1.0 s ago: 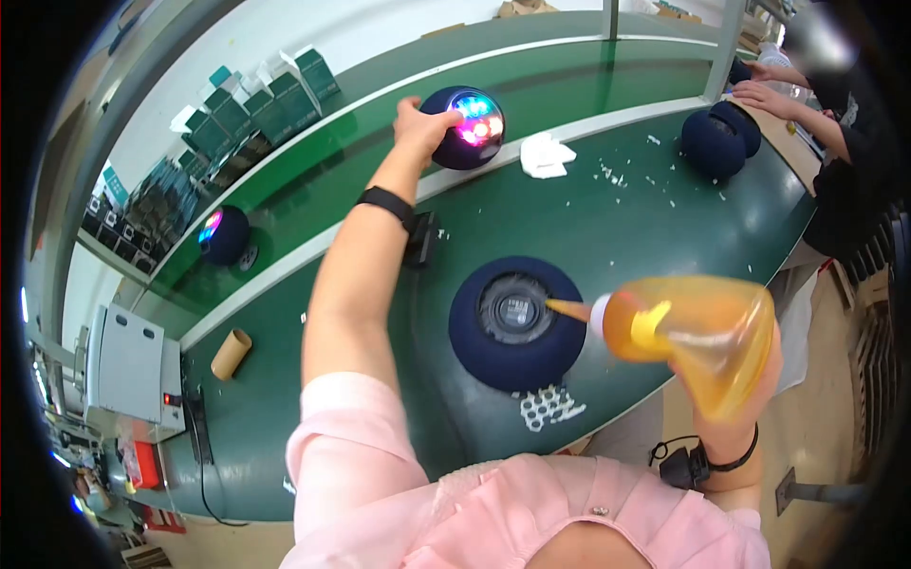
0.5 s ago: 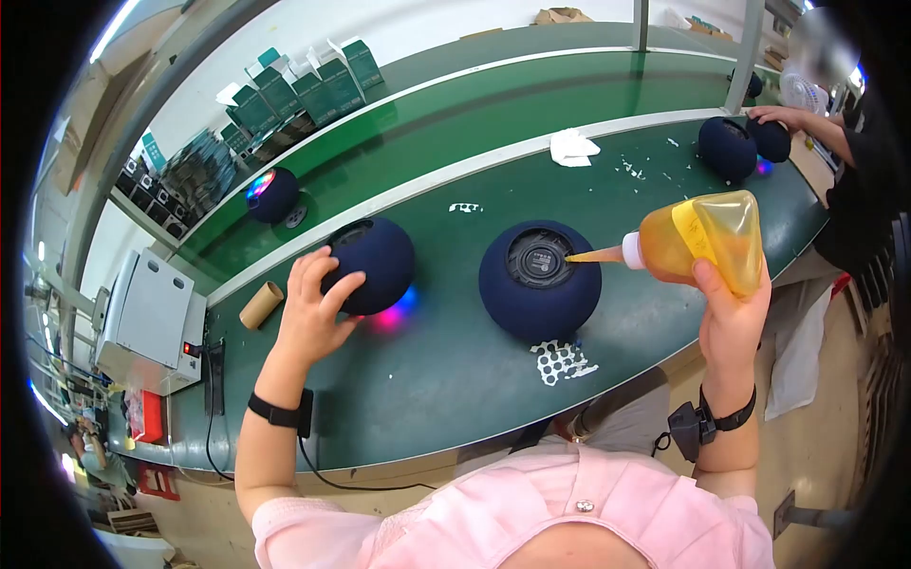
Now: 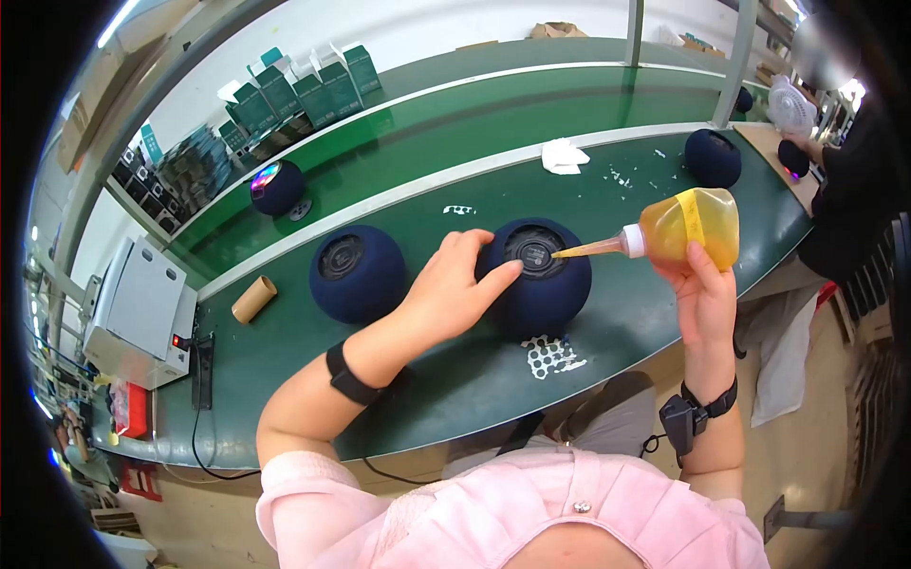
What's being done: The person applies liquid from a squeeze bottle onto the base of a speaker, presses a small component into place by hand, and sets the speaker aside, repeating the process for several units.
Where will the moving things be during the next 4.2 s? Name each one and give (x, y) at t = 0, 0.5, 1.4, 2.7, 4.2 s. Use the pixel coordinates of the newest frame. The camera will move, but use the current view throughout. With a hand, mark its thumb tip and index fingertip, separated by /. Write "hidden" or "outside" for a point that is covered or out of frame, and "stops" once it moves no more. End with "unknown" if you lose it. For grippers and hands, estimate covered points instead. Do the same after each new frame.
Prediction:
yellow squeeze bottle: (683, 230) (688, 224) (642, 215) (609, 275) (436, 191)
left hand: (508, 271)/(485, 237) (523, 248)/(510, 223) (496, 229)/(489, 204) (542, 227)/(554, 207) (525, 212)/(526, 186)
right hand: (697, 240)/(687, 218) (698, 235)/(690, 212) (644, 235)/(661, 200) (617, 285)/(621, 245) (470, 181)/(461, 162)

